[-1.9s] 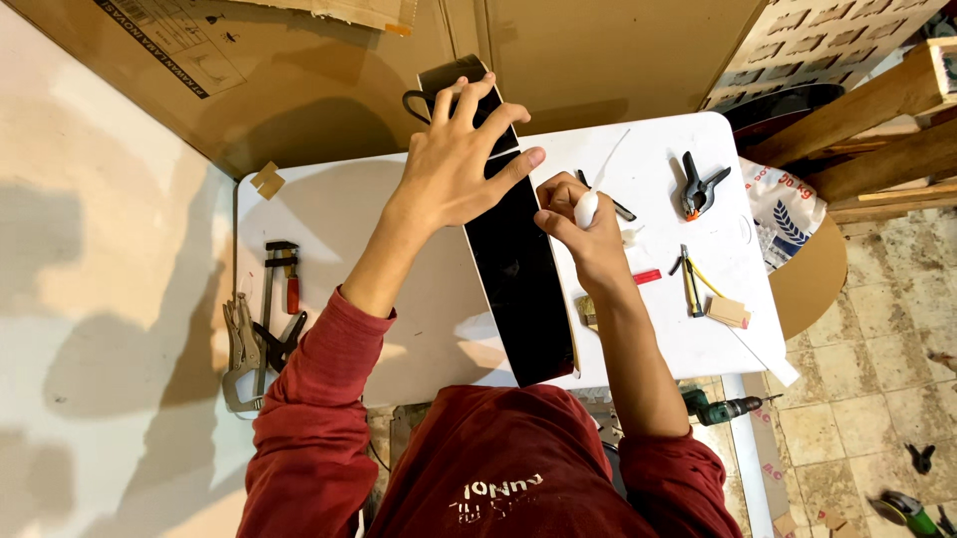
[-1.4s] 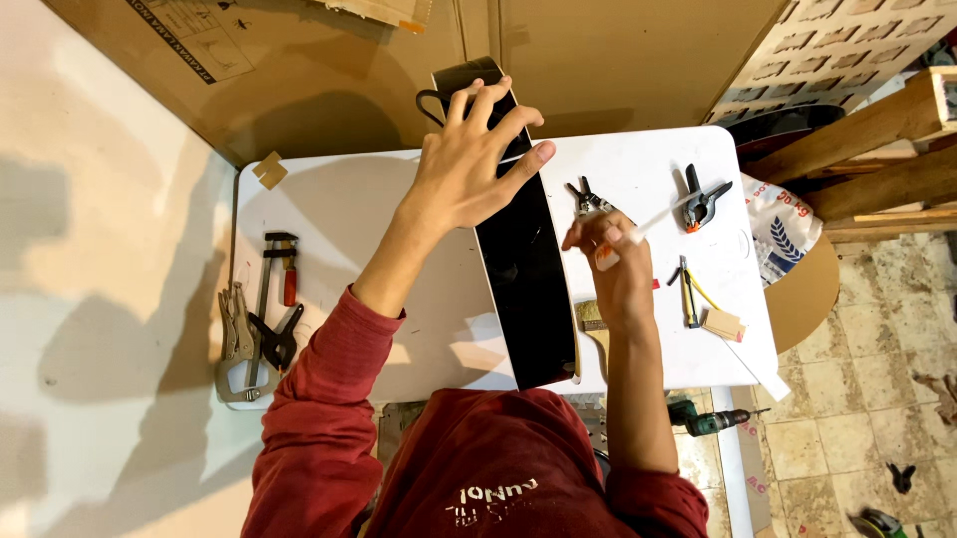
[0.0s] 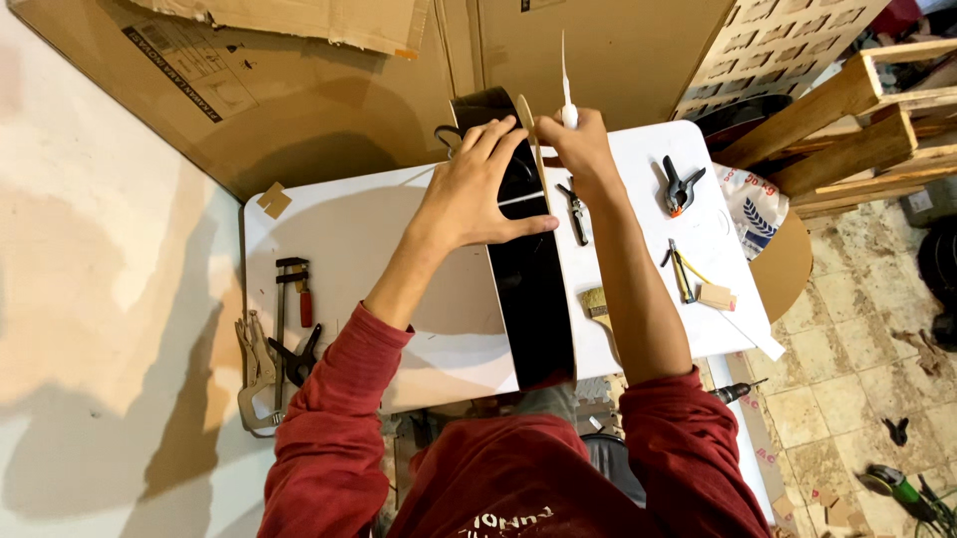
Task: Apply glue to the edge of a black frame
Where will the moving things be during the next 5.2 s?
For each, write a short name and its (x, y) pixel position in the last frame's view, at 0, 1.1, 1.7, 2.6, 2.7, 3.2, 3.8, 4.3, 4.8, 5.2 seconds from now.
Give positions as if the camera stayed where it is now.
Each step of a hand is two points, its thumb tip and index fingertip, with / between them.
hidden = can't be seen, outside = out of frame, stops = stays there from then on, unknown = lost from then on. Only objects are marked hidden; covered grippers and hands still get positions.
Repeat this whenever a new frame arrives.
black curved frame with white edging: (522, 242) (547, 254) (550, 263) (547, 254) stops
white glue bottle with long nozzle: (570, 115) (600, 153) (614, 192) (617, 181) (616, 178) (609, 176) (617, 181) (617, 181) (606, 180) (619, 193)
left hand: (555, 236)/(523, 137) (583, 276)/(566, 161) (585, 264)/(575, 186) (569, 275)/(577, 167) (570, 274)/(578, 166) (570, 268)/(575, 164) (569, 274)/(579, 164) (570, 274)/(584, 178) (560, 260)/(568, 177) (563, 265)/(575, 181)
right hand: (531, 123)/(547, 134) (568, 168)/(590, 171) (577, 202)/(595, 207) (572, 187)/(604, 199) (571, 186)/(603, 198) (569, 187)/(597, 201) (572, 188)/(603, 201) (572, 193)/(602, 203) (563, 179)/(586, 196) (579, 197)/(575, 189)

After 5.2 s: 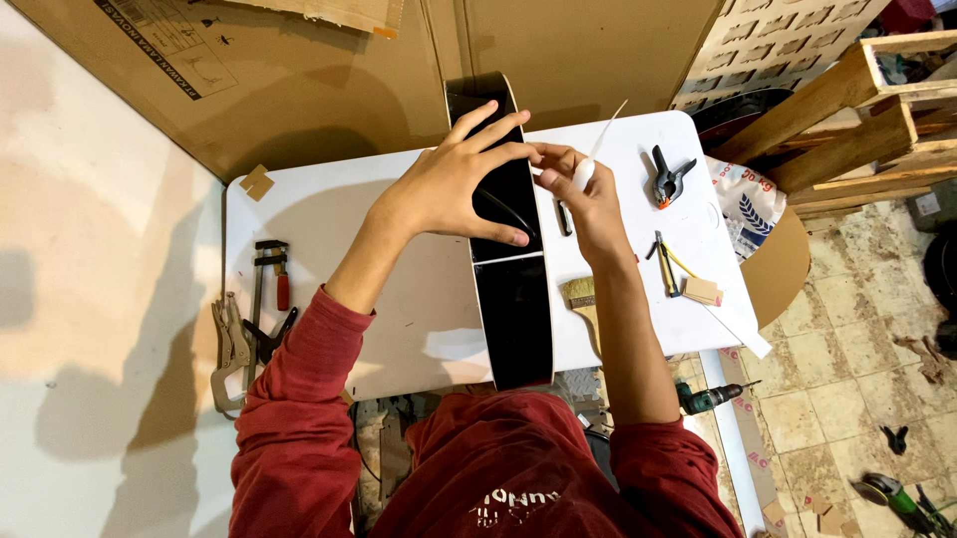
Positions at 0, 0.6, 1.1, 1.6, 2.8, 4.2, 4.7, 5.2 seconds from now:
white glue bottle with long nozzle: (583, 172) (567, 115) (572, 121) (587, 122) (577, 134) (625, 149) (606, 154) (559, 164)
right hand: (541, 175)/(539, 167) (521, 122)/(541, 131) (543, 116)/(552, 136) (593, 124)/(573, 122) (569, 139)/(564, 138) (621, 164)/(607, 141) (594, 169)/(585, 160) (531, 184)/(540, 173)

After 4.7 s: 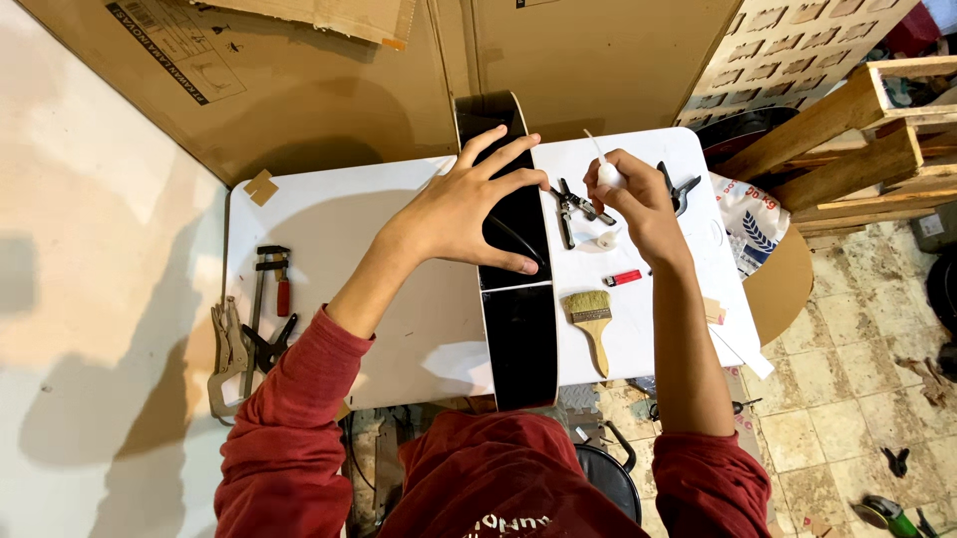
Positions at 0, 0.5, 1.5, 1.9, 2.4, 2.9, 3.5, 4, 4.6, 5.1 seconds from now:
white glue bottle with long nozzle: (609, 176) (562, 185) (556, 173) (563, 176) (568, 174) (575, 166) (562, 179) (594, 161) (567, 171) (621, 159)
right hand: (597, 191)/(588, 182) (533, 205)/(543, 194) (527, 198)/(541, 178) (533, 202)/(548, 180) (533, 202)/(555, 178) (549, 190)/(556, 175) (550, 198)/(546, 188) (592, 177)/(575, 172) (567, 181)/(549, 178) (636, 170)/(601, 158)

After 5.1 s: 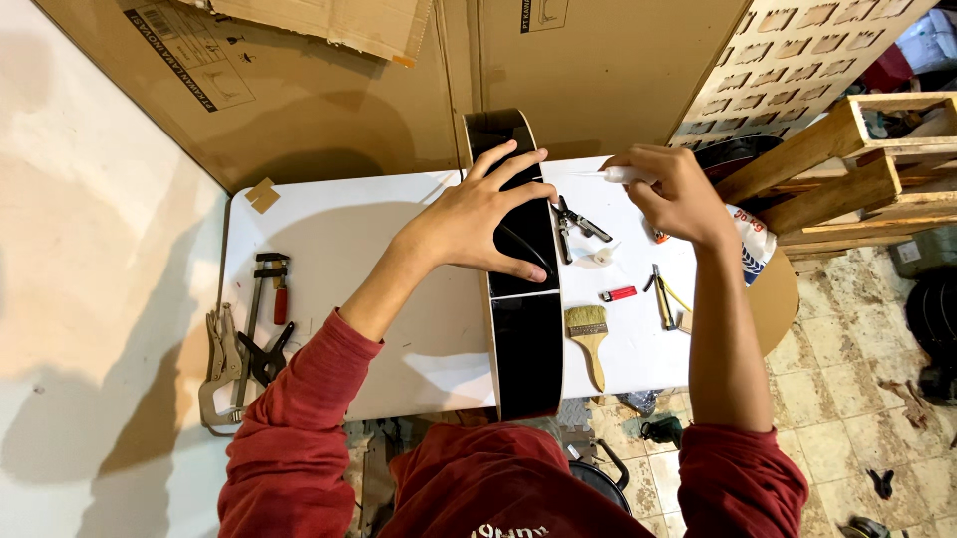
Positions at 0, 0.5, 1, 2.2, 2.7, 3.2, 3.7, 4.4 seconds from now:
white glue bottle with long nozzle: (625, 175) (635, 168) (638, 163) (638, 165) (636, 166) (641, 165) (652, 163) (581, 206)
right hand: (639, 186)/(606, 174) (647, 180)/(620, 159) (646, 181)/(623, 159) (649, 181)/(626, 162) (650, 181)/(628, 167) (656, 183)/(633, 166) (672, 174)/(641, 154) (544, 225)/(565, 197)

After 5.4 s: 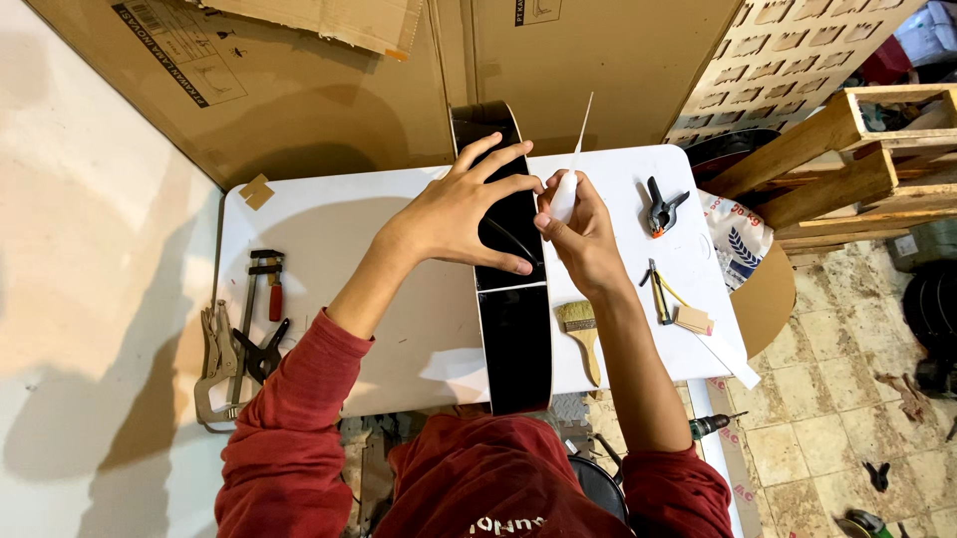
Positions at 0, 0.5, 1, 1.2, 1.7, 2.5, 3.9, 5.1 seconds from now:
white glue bottle with long nozzle: (564, 196) (560, 193) (561, 196) (561, 198) (566, 199) (566, 178) (563, 157) (584, 197)
left hand: (532, 282)/(542, 187) (527, 277)/(537, 181) (525, 269)/(537, 186) (519, 149)/(518, 138) (540, 222)/(526, 111) (537, 266)/(545, 148) (527, 240)/(510, 150) (531, 230)/(531, 202)
right hand: (533, 216)/(550, 184) (528, 213)/(545, 180) (532, 217)/(548, 184) (532, 221)/(548, 185) (536, 219)/(552, 188) (533, 202)/(552, 167) (531, 151)/(544, 168) (539, 206)/(569, 204)

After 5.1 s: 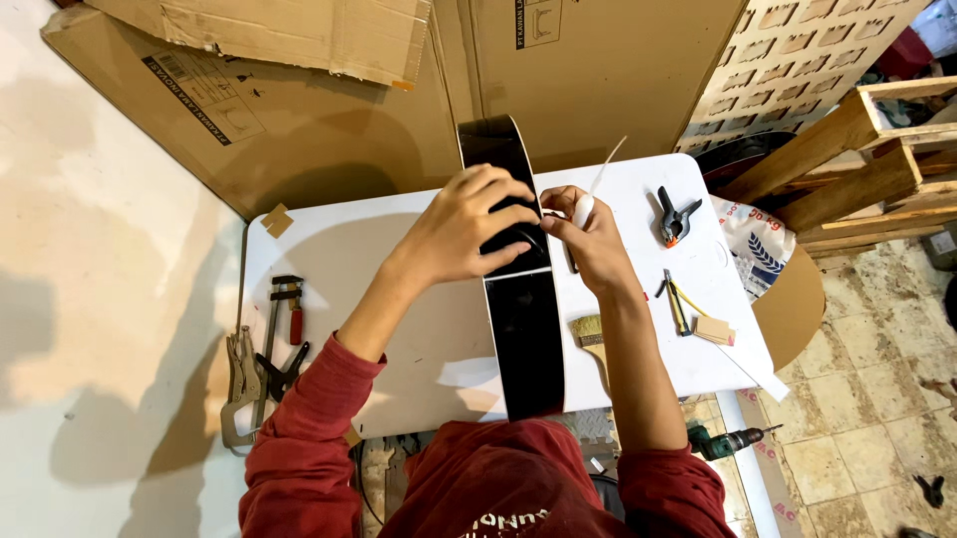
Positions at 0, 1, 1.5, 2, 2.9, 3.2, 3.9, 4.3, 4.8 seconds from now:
white glue bottle with long nozzle: (583, 211) (584, 217) (590, 216) (636, 230) (652, 257) (652, 256) (649, 255) (647, 256) (641, 256)
left hand: (531, 246)/(529, 219) (533, 277)/(538, 217) (539, 273)/(547, 220) stops
right hand: (539, 222)/(570, 219) (544, 221)/(564, 224) (547, 225)/(576, 224) (627, 241)/(612, 230) (659, 270)/(642, 245) (659, 272)/(642, 246) (661, 275)/(636, 247) stops

